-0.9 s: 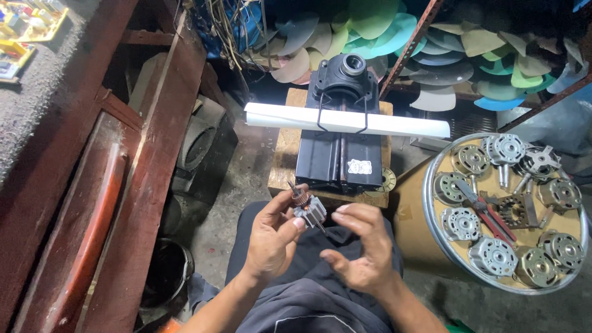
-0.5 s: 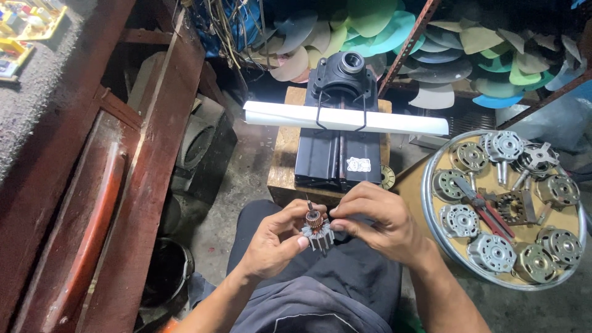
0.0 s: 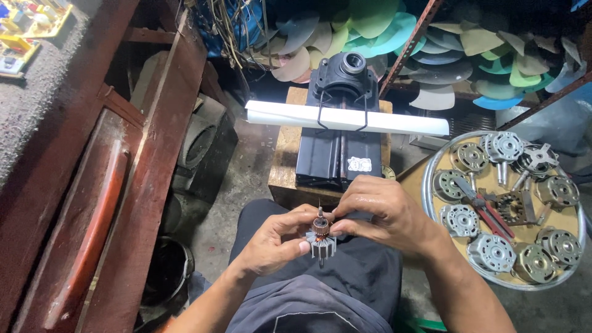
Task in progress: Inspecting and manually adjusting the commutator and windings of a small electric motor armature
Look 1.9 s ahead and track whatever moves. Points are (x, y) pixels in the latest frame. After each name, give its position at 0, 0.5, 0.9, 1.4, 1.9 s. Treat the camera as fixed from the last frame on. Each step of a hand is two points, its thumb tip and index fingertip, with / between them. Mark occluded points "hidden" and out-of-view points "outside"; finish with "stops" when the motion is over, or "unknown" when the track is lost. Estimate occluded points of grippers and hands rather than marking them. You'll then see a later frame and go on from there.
small motor armature with copper windings: (321, 240) (323, 238) (320, 218) (307, 189) (307, 189)
left hand: (309, 246)/(324, 216) (311, 243)/(324, 214) (307, 219)/(324, 191) (295, 194)/(309, 174) (296, 193)/(305, 176)
right hand: (330, 232)/(333, 217) (331, 224)/(335, 209) (350, 202)/(343, 198) (321, 237)/(317, 230) (327, 237)/(319, 223)

